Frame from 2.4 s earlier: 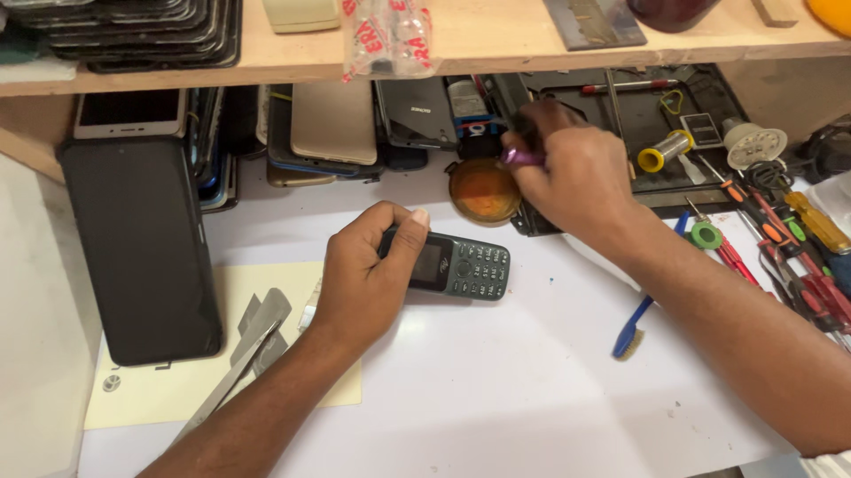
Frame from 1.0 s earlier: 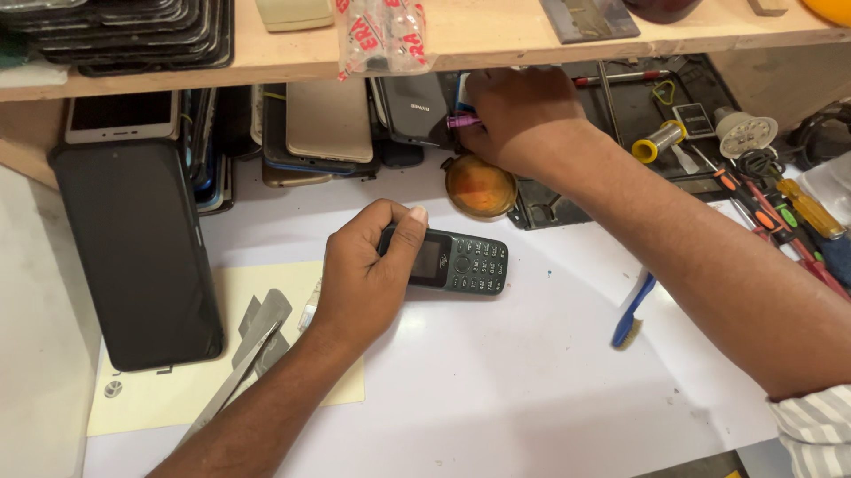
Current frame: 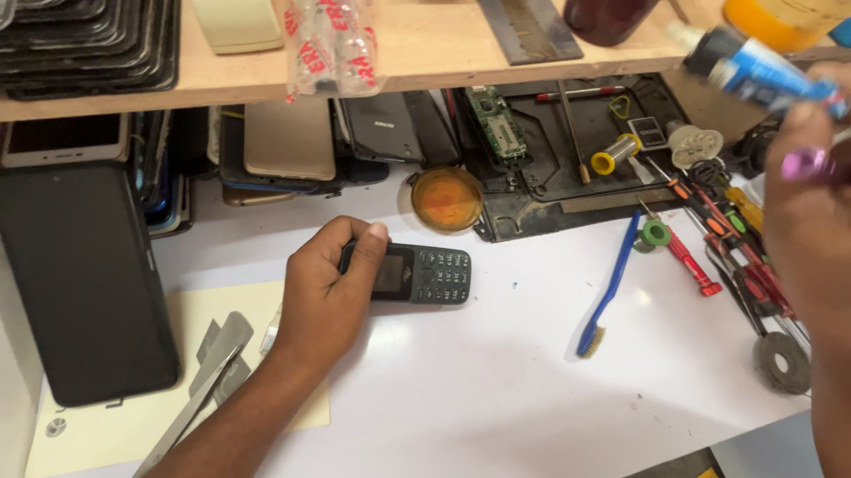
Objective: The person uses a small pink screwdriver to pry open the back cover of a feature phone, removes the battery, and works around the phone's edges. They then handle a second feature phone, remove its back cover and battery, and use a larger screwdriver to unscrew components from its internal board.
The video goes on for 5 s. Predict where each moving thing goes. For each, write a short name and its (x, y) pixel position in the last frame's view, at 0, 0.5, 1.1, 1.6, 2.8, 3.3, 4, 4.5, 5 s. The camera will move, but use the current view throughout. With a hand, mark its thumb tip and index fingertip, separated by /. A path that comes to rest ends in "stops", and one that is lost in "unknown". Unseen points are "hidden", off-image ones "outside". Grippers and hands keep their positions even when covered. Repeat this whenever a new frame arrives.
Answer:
dark green keypad phone: (406, 272) (406, 274) (398, 272) (395, 288) (388, 285) (388, 285) (377, 262) (360, 231) (330, 238)
small pink screwdriver: (811, 167) (809, 72) (726, 125) (417, 186) (412, 151) (456, 87) (396, 127) (524, 165) (660, 216)
blue glue tube: (761, 73) (773, 7) (731, 24) hidden hidden hidden hidden hidden hidden
black Gionee phone: (380, 127) (380, 127) (380, 127) (382, 123) hidden (428, 141) stops
white feature phone: hidden hidden hidden hidden (373, 109) (408, 95) (414, 97) stops
blue and black Nokia phone: hidden hidden hidden hidden hidden (394, 118) (398, 106) (466, 140) (566, 194)
left hand: (380, 230)/(383, 256) (383, 234)/(387, 259) (385, 227)/(385, 252) (394, 236)/(394, 260) (393, 230)/(391, 258) (391, 231)/(391, 258) (382, 217)/(384, 240) (374, 229)/(371, 213) (319, 215)/(328, 207)
right hand: (790, 131)/(784, 122) (798, 54)/(796, 33) (682, 119)/(695, 77) (394, 180)/(398, 124) (390, 162)/(406, 102) (438, 92)/(452, 88) (387, 117)/(410, 108) (486, 143)/(501, 139) (625, 175)/(607, 203)

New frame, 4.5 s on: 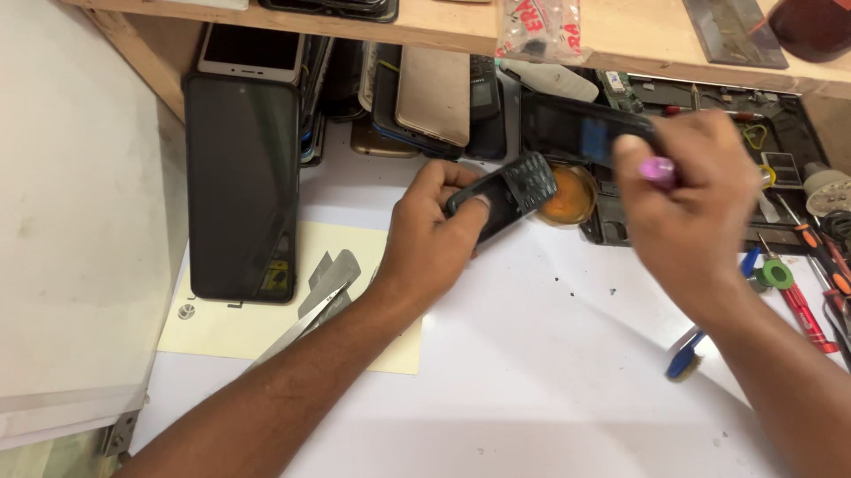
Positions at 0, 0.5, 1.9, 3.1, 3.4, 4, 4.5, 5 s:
dark green keypad phone: (500, 199) (473, 199) (392, 67) stops
small pink screwdriver: (658, 173) (798, 256) (740, 287) (723, 291) (642, 353) (615, 297) (644, 308) (649, 303)
blue and black Nokia phone: (596, 135) (686, 213) (610, 254) (557, 262) (537, 251) (538, 245) (565, 281) (556, 310)
blue phone back cover with black inside: hidden hidden hidden (569, 262) (546, 250) (541, 245) (576, 285) (561, 288)
left hand: (481, 204)/(478, 189) (431, 179)/(440, 173) (380, 124)/(366, 125) (575, 294)/(564, 254) (564, 270)/(539, 253) (558, 263)/(548, 233) (563, 295)/(560, 259) (588, 326)/(574, 265)
right hand: (623, 142)/(638, 141) (767, 206)/(735, 231) (682, 250)/(652, 245) (645, 266)/(618, 238) (580, 333)/(579, 276) (574, 310)/(592, 243) (595, 289)/(629, 228) (596, 302)/(582, 260)

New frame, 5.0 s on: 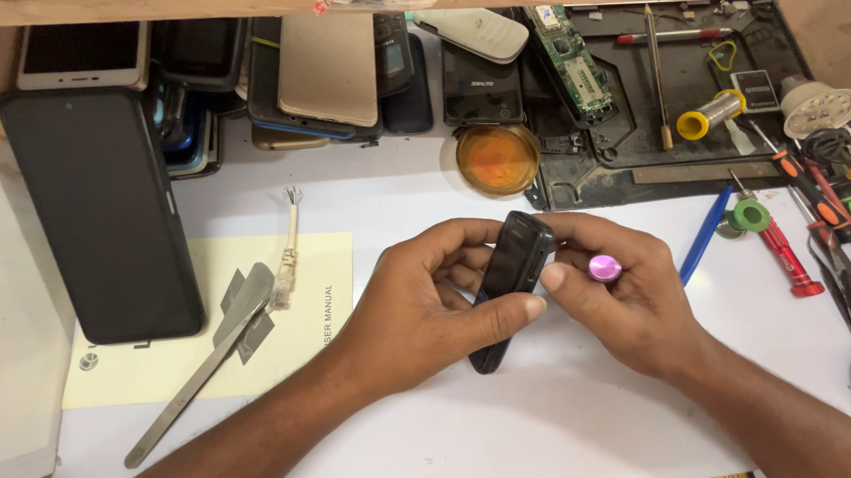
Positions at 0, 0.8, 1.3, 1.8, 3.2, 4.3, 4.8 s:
small pink screwdriver: (606, 270) (630, 230) (601, 202) (595, 163) (598, 189) stops
blue and black Nokia phone: (509, 289) (472, 282) (444, 283) (432, 273) (450, 211) (496, 264) (477, 226)
blue phone back cover with black inside: (506, 269) (472, 282) (444, 283) (432, 273) (450, 211) (502, 264) (477, 226)
left hand: (530, 311)/(519, 240) (472, 250)/(528, 243) (412, 187)/(500, 241) (413, 187)/(463, 236) (414, 187)/(424, 153) (496, 305)/(499, 192) (464, 234)/(436, 149)
right hand: (551, 274)/(536, 228) (584, 247)/(557, 226) (579, 194)/(546, 194) (581, 173)/(589, 147) (515, 238)/(483, 224) (530, 264)/(531, 190) (519, 221)/(480, 249)

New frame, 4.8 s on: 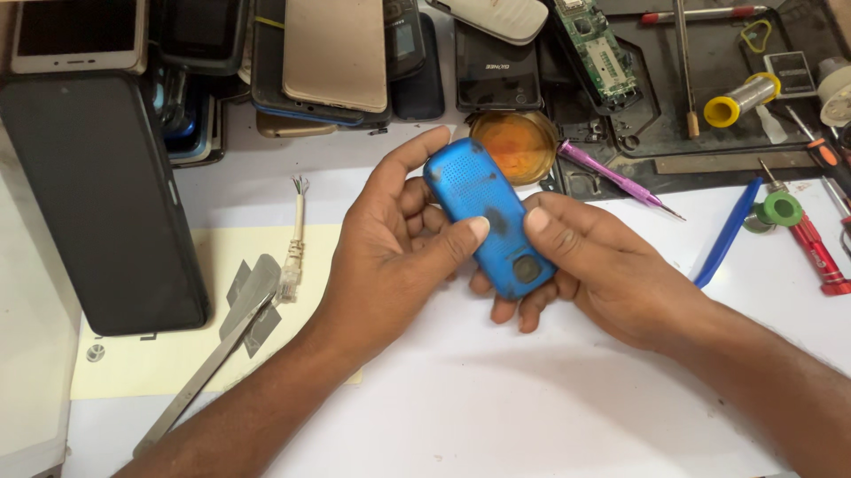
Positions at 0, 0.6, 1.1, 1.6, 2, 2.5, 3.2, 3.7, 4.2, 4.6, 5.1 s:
blue and black Nokia phone: (489, 218) (486, 232) (494, 206) (492, 213) (487, 219) (474, 232) (511, 222) (504, 241) (581, 162) (537, 253) (516, 318)
blue phone back cover with black inside: (489, 218) (486, 232) (494, 207) (490, 215) (481, 224) (466, 239) (430, 276) (400, 253) (433, 266) (336, 202) (336, 202)
left hand: (476, 227)/(448, 137) (484, 234)/(464, 168) (469, 223)/(445, 131) (454, 228)/(430, 160) (481, 230)/(430, 178) (474, 238)/(425, 219) (425, 222)/(422, 173) (396, 177)/(384, 145) (437, 274)/(467, 178) (496, 297)/(498, 200) (474, 345)/(485, 296)
right hand: (534, 213)/(491, 242) (514, 239)/(480, 258) (549, 194)/(489, 217) (548, 205)/(488, 198) (543, 226)/(483, 220) (529, 229)/(478, 231) (571, 182)/(498, 232) (549, 201)/(504, 242) (629, 130)/(596, 158) (552, 212)/(535, 212) (594, 263)/(615, 260)

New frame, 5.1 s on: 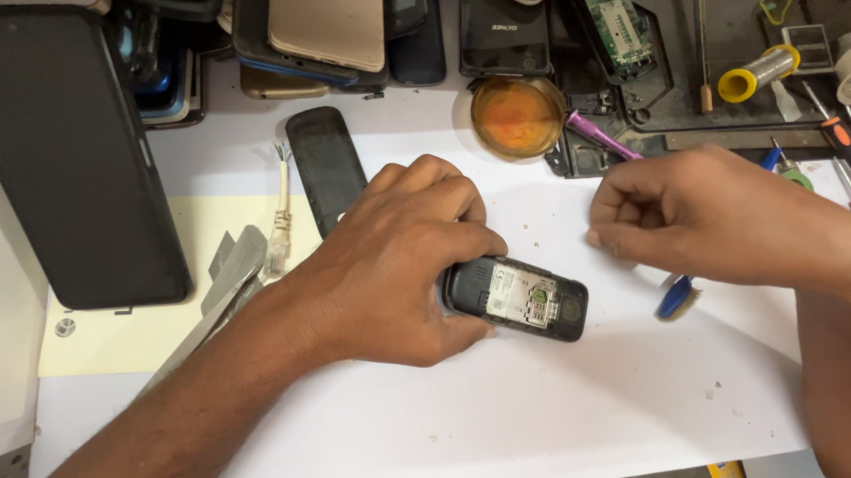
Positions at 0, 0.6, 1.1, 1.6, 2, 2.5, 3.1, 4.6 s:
blue and black Nokia phone: (516, 297) (518, 268) (521, 240) (515, 249) (515, 249) (520, 241) (522, 239) (513, 232)
tiny SIM card: hidden hidden (538, 243) (522, 229) (527, 223) (532, 245) (519, 262) hidden
left hand: (471, 325)/(483, 274) (481, 322)/(482, 244) (494, 285)/(484, 215) (508, 240)/(503, 243) (511, 236)/(509, 244) (476, 283)/(490, 179) (471, 282)/(490, 183) (465, 266)/(488, 179)
right hand: (595, 243)/(616, 240) (591, 223)/(616, 231) (559, 253)/(545, 233) (534, 230)/(532, 210) (537, 230)/(542, 215) (551, 255)/(547, 243) (542, 272)/(535, 259) (527, 255)/(518, 238)

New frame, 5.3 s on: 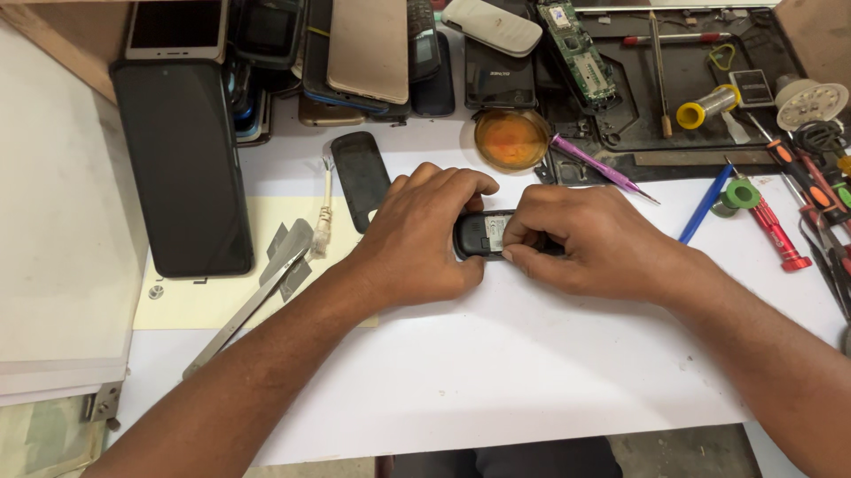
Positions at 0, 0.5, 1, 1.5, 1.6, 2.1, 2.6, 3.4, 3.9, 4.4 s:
left hand: (473, 263)/(487, 193) (471, 263)/(487, 194) (482, 264)/(488, 200) (502, 256)/(487, 205) (504, 255)/(489, 204) (489, 269)/(492, 195) (479, 265)/(490, 193) (467, 273)/(463, 213) (458, 277)/(450, 215) (466, 269)/(465, 214)
right hand: (515, 256)/(517, 246) (514, 255)/(516, 245) (543, 195)/(535, 185) (591, 137)/(585, 130) (637, 101)/(630, 95) (589, 158)/(593, 147) (568, 166)/(574, 159) (573, 242)/(578, 225) (548, 265)/(554, 256) (556, 262)/(560, 251)

